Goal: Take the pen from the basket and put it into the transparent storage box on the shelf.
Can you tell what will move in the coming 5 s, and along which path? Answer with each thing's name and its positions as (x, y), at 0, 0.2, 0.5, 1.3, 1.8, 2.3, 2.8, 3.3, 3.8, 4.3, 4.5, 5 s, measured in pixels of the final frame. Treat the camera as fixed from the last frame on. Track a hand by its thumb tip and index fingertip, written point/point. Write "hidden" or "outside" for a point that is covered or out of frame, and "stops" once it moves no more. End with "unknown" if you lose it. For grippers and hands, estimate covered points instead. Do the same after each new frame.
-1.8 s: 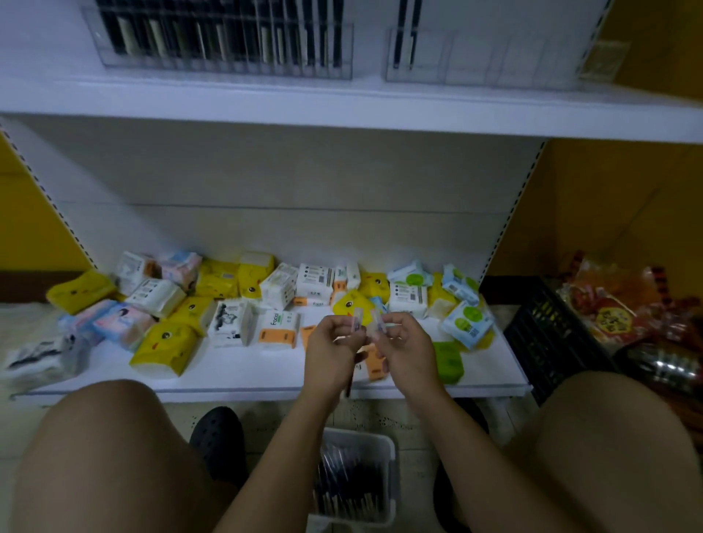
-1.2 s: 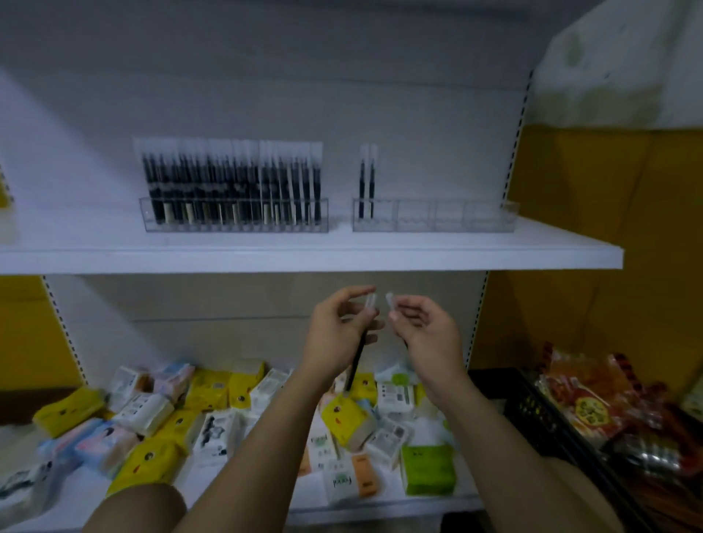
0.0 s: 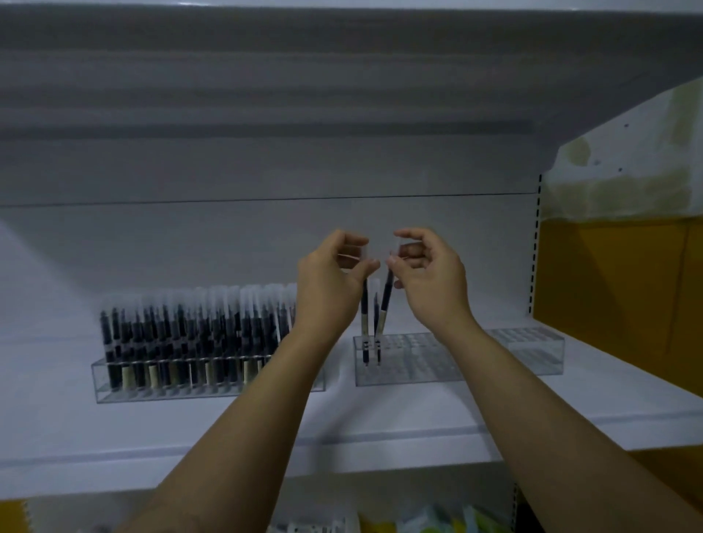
black pen with cream end and clear cap: (365, 295) (365, 297) (366, 299) (366, 319) stops
black pen with cream end and clear cap: (388, 289) (386, 293) (385, 298) (377, 322) stops
left hand: (378, 258)/(368, 244) (376, 262)/(368, 251) (378, 263)/(370, 255) (370, 293)/(368, 266) (362, 316)/(362, 272) (370, 339)/(358, 285) (357, 472)/(339, 412) outside outside outside outside outside
right hand: (389, 256)/(394, 233) (387, 262)/(390, 242) (390, 265)/(394, 244) (381, 333)/(374, 270) (381, 348)/(373, 271) (370, 360)/(385, 275) (370, 466)/(373, 383) outside outside outside outside outside

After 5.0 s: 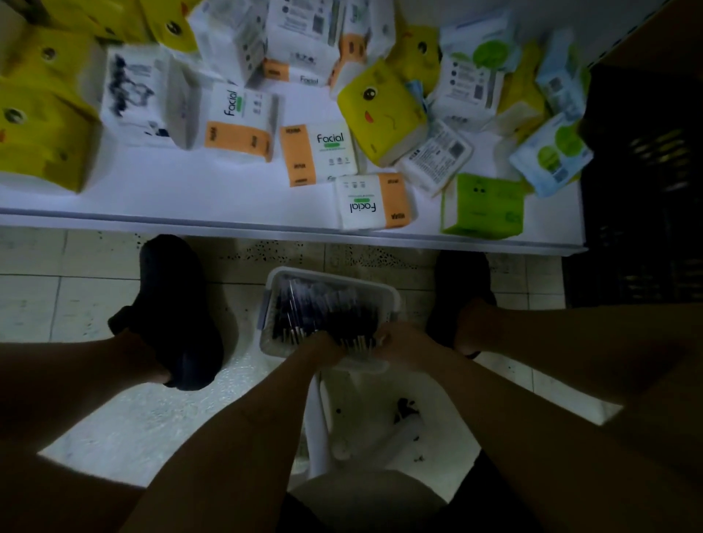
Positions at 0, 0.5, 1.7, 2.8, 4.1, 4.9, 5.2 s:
left hand: (344, 346)/(339, 336) (313, 334)/(321, 336) (322, 324)/(329, 331) (433, 222)/(434, 150) unknown
right hand: (371, 351)/(375, 345) (333, 349)/(348, 346) (365, 335)/(367, 326) (512, 221)/(475, 236) unknown

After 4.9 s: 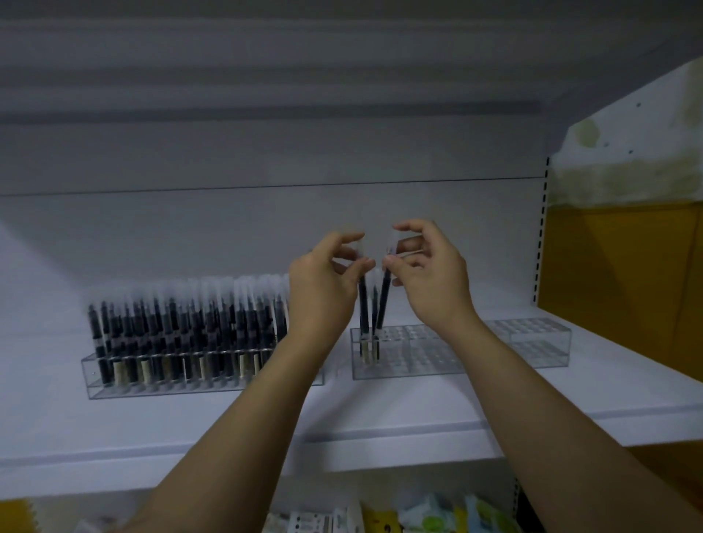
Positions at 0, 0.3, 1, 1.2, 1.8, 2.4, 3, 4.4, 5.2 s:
black pen with clear cap: (364, 295) (365, 313) (363, 323) (365, 323) (363, 334) stops
black pen with clear cap: (386, 286) (381, 307) (375, 321) (376, 321) (376, 329) stops
left hand: (369, 256)/(362, 234) (372, 278)/(367, 257) (357, 298)/(362, 273) (359, 304)/(364, 267) (361, 380)/(345, 327) outside outside outside outside
right hand: (384, 255)/(393, 227) (377, 277)/(383, 251) (388, 321)/(366, 264) (391, 329)/(375, 261) (383, 386)/(385, 321) outside outside outside outside

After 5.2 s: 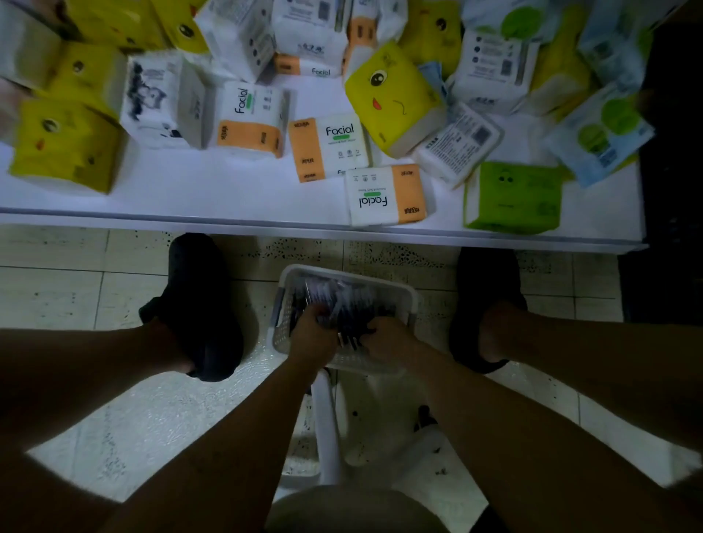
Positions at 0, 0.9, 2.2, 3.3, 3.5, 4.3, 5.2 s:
black pen with cream end and clear cap: hidden (341, 319) (429, 186) hidden hidden hidden hidden
left hand: (335, 323)/(334, 307) (355, 309)/(353, 325) (526, 10)/(531, 45) unknown
right hand: (364, 336)/(369, 339) (367, 333)/(373, 348) (586, 77)/(510, 86) unknown

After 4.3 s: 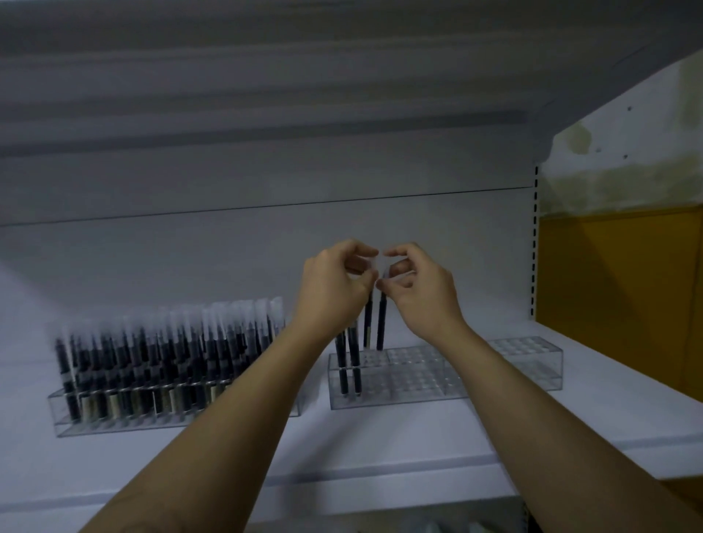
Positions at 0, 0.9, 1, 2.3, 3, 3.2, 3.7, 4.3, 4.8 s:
black pen with cream end and clear cap: (369, 307) (365, 328) stops
black pen with clear cap: (382, 309) (380, 335) (380, 335) (379, 343) stops
left hand: (372, 267)/(377, 254) (366, 280)/(368, 276) (367, 281)/(370, 276) (339, 450)/(330, 394) outside outside outside outside outside
right hand: (377, 279)/(382, 256) (386, 336)/(375, 276) (386, 337)/(375, 275) (361, 441)/(366, 360) outside outside outside outside outside

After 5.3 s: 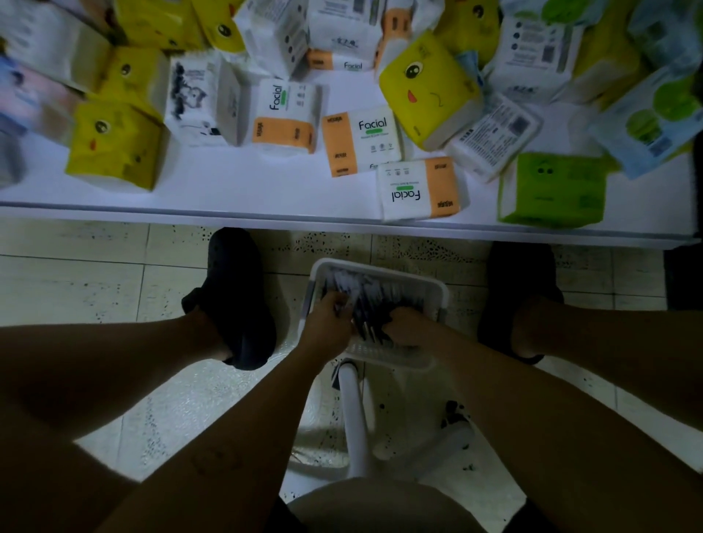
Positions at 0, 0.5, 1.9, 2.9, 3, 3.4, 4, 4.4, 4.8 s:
left hand: (351, 302)/(352, 299) (360, 296)/(360, 313) unknown

